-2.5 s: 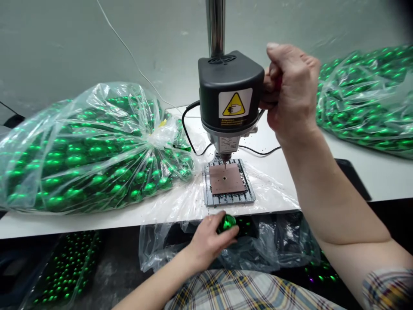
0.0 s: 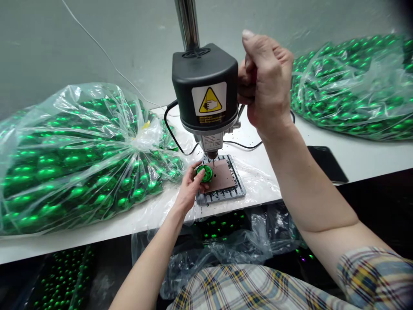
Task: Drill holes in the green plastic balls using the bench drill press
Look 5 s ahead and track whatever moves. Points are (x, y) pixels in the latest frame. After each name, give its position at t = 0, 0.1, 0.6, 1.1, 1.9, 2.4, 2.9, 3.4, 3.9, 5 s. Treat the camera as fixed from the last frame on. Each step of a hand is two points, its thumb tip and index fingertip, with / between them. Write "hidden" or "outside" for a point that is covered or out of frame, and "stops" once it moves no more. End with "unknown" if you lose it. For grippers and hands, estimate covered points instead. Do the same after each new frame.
shiny green plastic ball: (205, 174) (206, 173) (208, 170) (196, 175) (214, 171) (215, 171) (215, 172) (215, 173) (216, 171) (195, 197)
drill press lever with red knob: (244, 103) (244, 103) (243, 103) (243, 104) (243, 106) (244, 105) (243, 120) (244, 133) (245, 136) (242, 108)
left hand: (206, 170)/(202, 164) (208, 168)/(204, 163) (213, 173)/(205, 164) (204, 179)/(198, 167) (218, 179)/(215, 166) (221, 177)/(208, 163) (221, 177)/(209, 164) (222, 178)/(209, 164) (222, 177)/(209, 164) (184, 195)/(197, 193)
right hand: (247, 3)/(255, 69) outside/(255, 70) outside/(257, 68) (246, 11)/(255, 68) (242, 26)/(255, 70) (250, 4)/(255, 68) (269, 44)/(268, 106) (261, 132)/(272, 152) (249, 151)/(267, 165) (246, 46)/(251, 73)

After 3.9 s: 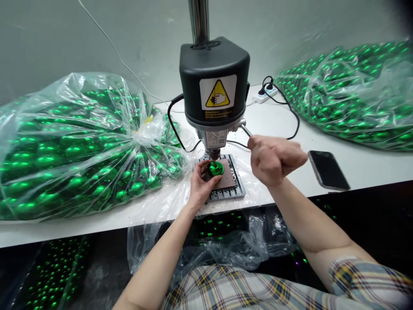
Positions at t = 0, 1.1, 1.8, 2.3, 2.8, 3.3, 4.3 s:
shiny green plastic ball: (216, 170) (194, 195) (194, 201) hidden hidden hidden hidden
shiny green plastic ball: hidden hidden hidden hidden hidden (192, 178) (215, 170)
drill press lever with red knob: (250, 134) (249, 105) (249, 106) (246, 103) (248, 100) stops
left hand: (222, 175)/(209, 162) (183, 191)/(196, 190) (185, 197)/(193, 197) (175, 182)/(185, 177) (178, 145)/(178, 138) (186, 173)/(190, 175) (219, 178)/(212, 165)
right hand: (253, 149)/(270, 165) (257, 39)/(261, 68) (259, 37)/(263, 67) (255, 37)/(261, 68) (254, 6)/(263, 68) (250, 14)/(262, 69) outside/(263, 66)

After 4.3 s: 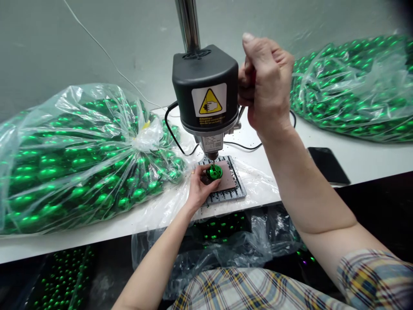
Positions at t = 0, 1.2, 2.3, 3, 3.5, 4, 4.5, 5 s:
shiny green plastic ball: (215, 173) (216, 173) (216, 173) (210, 182) hidden hidden hidden hidden
shiny green plastic ball: hidden hidden hidden hidden hidden hidden (177, 169) (201, 170)
drill press lever with red knob: (243, 106) (244, 106) (245, 135) (243, 105) stops
left hand: (220, 180)/(212, 168) (221, 179)/(212, 167) (221, 180)/(213, 167) (218, 189)/(209, 177) (179, 171)/(185, 167) (181, 147)/(181, 142) (168, 162)/(175, 162) (206, 172)/(196, 163)
right hand: (247, 8)/(253, 73) (245, 12)/(255, 71) (255, 145)/(267, 162) (241, 23)/(252, 71) (239, 36)/(252, 77) (242, 18)/(251, 75) (237, 35)/(253, 77) (245, 16)/(252, 72)

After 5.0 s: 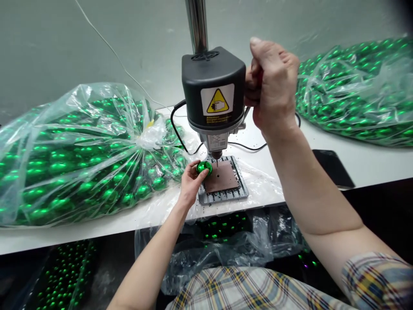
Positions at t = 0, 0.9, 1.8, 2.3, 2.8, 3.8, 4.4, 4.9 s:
shiny green plastic ball: (204, 169) (219, 173) (219, 172) (217, 173) (207, 206) (194, 196) (194, 199) (192, 200)
drill press lever with red knob: (249, 106) (249, 107) (249, 136) (249, 116) (248, 110) stops
left hand: (209, 170)/(199, 162) (224, 179)/(215, 166) (224, 180)/(215, 166) (223, 179)/(214, 167) (215, 217)/(210, 201) (203, 206)/(196, 197) (203, 208)/(189, 202) (203, 209)/(184, 201)
right hand: (254, 20)/(258, 73) (252, 37)/(262, 76) (258, 150)/(270, 167) (263, 48)/(266, 104) (250, 47)/(263, 80) (256, 49)/(262, 79) (258, 47)/(261, 78) (255, 43)/(259, 78)

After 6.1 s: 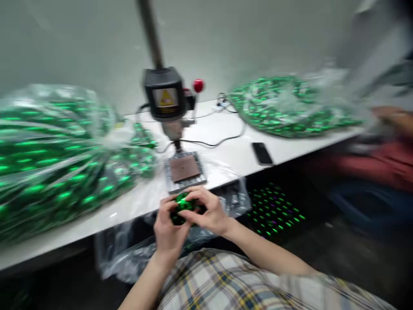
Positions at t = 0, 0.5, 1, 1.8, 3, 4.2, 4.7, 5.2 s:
shiny green plastic ball: hidden hidden hidden hidden hidden (167, 180) (165, 175) (168, 169)
open clear plastic bag with a few green balls: (174, 237) (174, 237) (185, 230) (165, 251) (193, 212) (191, 223) stops
left hand: (193, 208)/(180, 203) (174, 202)/(171, 195) (178, 262)/(180, 238) (128, 234)/(136, 231) (148, 149)/(153, 144) (160, 176)/(166, 172) (157, 171)/(165, 167) (167, 165)/(163, 166)
right hand: (181, 214)/(184, 201) (267, 213)/(269, 211) (213, 227)/(209, 213) (217, 199)/(217, 202) (227, 240)/(214, 217) (197, 157)/(193, 155) (197, 67)/(197, 77) (188, 65)/(192, 84)

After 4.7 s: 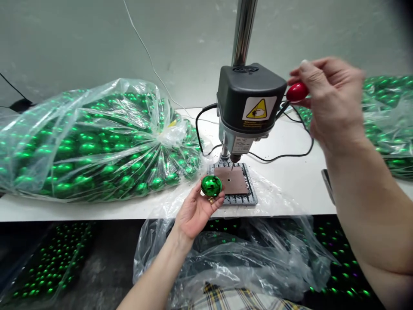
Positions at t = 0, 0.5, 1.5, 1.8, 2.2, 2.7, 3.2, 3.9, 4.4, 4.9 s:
shiny green plastic ball: (211, 186) (214, 179) (221, 173) (216, 171) (227, 172) (226, 172) (231, 175) stops
drill press lever with red knob: (286, 104) (284, 105) (281, 110) (281, 109) (281, 111) (281, 112) (281, 112) (280, 113) (280, 114) (276, 133)
left hand: (204, 180)/(211, 176) (216, 175)/(208, 172) (227, 176)/(211, 169) (221, 175)/(206, 169) (231, 175)/(219, 165) (230, 177)/(226, 165) (237, 183)/(229, 168) stops
right hand: (306, 61)/(295, 75) (292, 58)/(287, 85) (288, 55)/(295, 84) (282, 58)/(294, 83) (286, 58)/(294, 83) (285, 58)/(295, 84) (286, 60)/(294, 84) (286, 61)/(298, 87) (287, 60)/(301, 88) (303, 98)/(304, 137)

